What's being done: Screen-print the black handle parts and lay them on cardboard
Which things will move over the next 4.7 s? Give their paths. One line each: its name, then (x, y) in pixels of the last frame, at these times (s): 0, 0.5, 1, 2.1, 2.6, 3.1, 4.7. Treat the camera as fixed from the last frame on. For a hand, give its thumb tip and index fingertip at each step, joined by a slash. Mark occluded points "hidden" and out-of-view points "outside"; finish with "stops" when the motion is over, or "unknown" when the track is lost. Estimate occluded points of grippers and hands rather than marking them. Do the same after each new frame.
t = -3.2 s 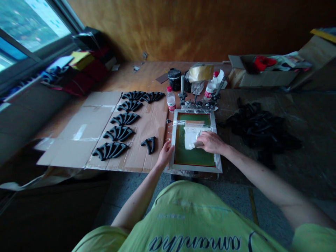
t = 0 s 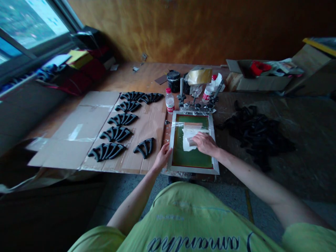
screen-printing frame with green mesh: (193, 142) (193, 142) (201, 133) (209, 100) (209, 100) (198, 140) (202, 127)
small ink squeegee: (194, 141) (195, 149) (199, 98) stops
left hand: (172, 149)/(170, 144) (172, 148)/(170, 144) (157, 126)/(168, 128) (139, 154)/(143, 160) (157, 118)/(158, 117) (162, 134)/(170, 136) (159, 118)/(169, 119)
right hand: (196, 142)/(194, 144) (196, 150)/(192, 149) (222, 112)/(223, 112) (239, 138)/(236, 136) (204, 142)/(200, 138) (217, 131)/(213, 128) (216, 128)/(216, 128)

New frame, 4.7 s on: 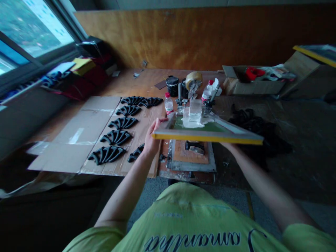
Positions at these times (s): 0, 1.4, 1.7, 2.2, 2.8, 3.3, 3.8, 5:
screen-printing frame with green mesh: (200, 129) (208, 104) (208, 104) (208, 104) (208, 104) (208, 104) (197, 137) (191, 144)
small ink squeegee: (195, 110) (195, 110) (195, 110) (195, 110) (195, 110) (195, 110) (195, 110) (194, 144)
fanned bunch of black handle parts: (139, 153) (139, 153) (142, 151) (140, 144) (147, 111) stops
black handle part: (193, 146) (129, 162) hidden hidden hidden hidden hidden hidden
left hand: (158, 120)/(167, 122) (138, 159)/(136, 166) (151, 156)/(143, 153) (152, 149)/(147, 148) (155, 117)/(151, 115) (157, 111)/(157, 109) (162, 128)/(168, 131) (171, 149)/(169, 145)
right hand: (213, 130)/(214, 130) (227, 141)/(225, 137) (197, 146)/(193, 144) (194, 145)/(189, 144) (195, 147)/(189, 143) (187, 149)/(184, 141) unknown

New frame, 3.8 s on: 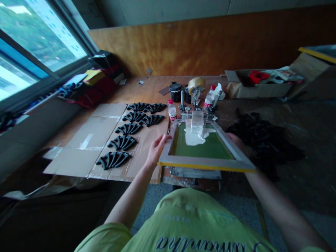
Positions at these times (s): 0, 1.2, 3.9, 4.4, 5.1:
screen-printing frame with green mesh: (200, 144) (194, 150) (206, 111) stops
small ink squeegee: (197, 122) (197, 151) (185, 105) stops
left hand: (165, 136)/(171, 138) (175, 155)/(173, 151) unknown

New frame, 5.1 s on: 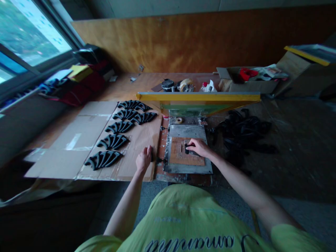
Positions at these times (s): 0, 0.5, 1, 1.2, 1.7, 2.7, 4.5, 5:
screen-printing frame with green mesh: (194, 106) (194, 106) (188, 146) (187, 147) (187, 147) (194, 104) (189, 145) (187, 146)
small ink squeegee: (177, 102) (177, 102) (177, 102) (188, 130) (192, 148) hidden (187, 123) (187, 151)
black handle part: (189, 148) (183, 148) hidden hidden hidden (186, 147) (142, 154) (142, 154)
left hand: (150, 147)/(150, 152) (149, 117)/(155, 120) (161, 144)/(165, 144) (167, 152)/(164, 146) (167, 152)/(164, 147) (148, 109)/(159, 110) (159, 141)/(163, 140) (167, 152)/(165, 147)
right hand: (187, 148)/(190, 147) (181, 150)/(178, 144) (209, 126)/(209, 121) (189, 133)/(189, 125) (190, 149)/(190, 151) (194, 144)/(199, 145) unknown

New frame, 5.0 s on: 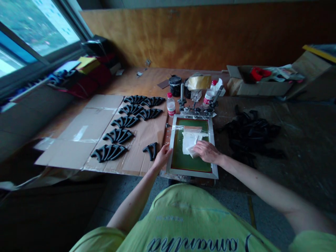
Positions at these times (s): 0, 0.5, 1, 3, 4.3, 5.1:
screen-printing frame with green mesh: (193, 146) (193, 146) (206, 115) (198, 143) (195, 147) (208, 104)
small ink squeegee: (194, 150) (195, 146) (197, 101) (197, 101) (196, 124) hidden
left hand: (172, 150)/(170, 145) (172, 149)/(170, 144) (157, 109)/(168, 111) (162, 135)/(169, 135) (168, 143)/(168, 139) (180, 151)/(185, 156)
right hand: (197, 150)/(195, 152) (192, 149)/(190, 146) (213, 127)/(216, 131) (217, 135)/(213, 133) (198, 122)/(200, 111) (187, 153)/(187, 153)

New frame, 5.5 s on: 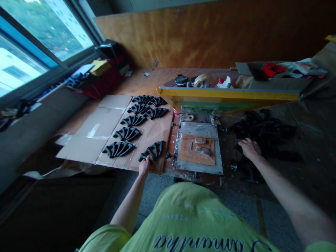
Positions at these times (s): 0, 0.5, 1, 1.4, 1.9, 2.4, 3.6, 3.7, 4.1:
screen-printing frame with green mesh: (215, 104) (215, 104) (202, 144) (199, 145) (198, 144) (202, 144) (218, 103) stops
small ink squeegee: hidden hidden (201, 119) (198, 135) (197, 146) (201, 120) hidden hidden hidden
black handle part: (240, 148) (196, 146) hidden hidden hidden hidden (139, 164) (141, 161) (141, 160)
black handle part: hidden hidden hidden hidden hidden hidden (248, 160) (243, 158) (216, 144)
left hand: (149, 155)/(151, 161) (161, 122)/(164, 125) (167, 136)/(173, 137) (177, 150)/(175, 144) (177, 150)/(175, 145) (170, 135)/(175, 135) (144, 160)/(148, 164) (146, 159)/(150, 165) (158, 156)/(151, 153)
right hand: (243, 146)/(238, 146) (199, 147)/(195, 142) unknown

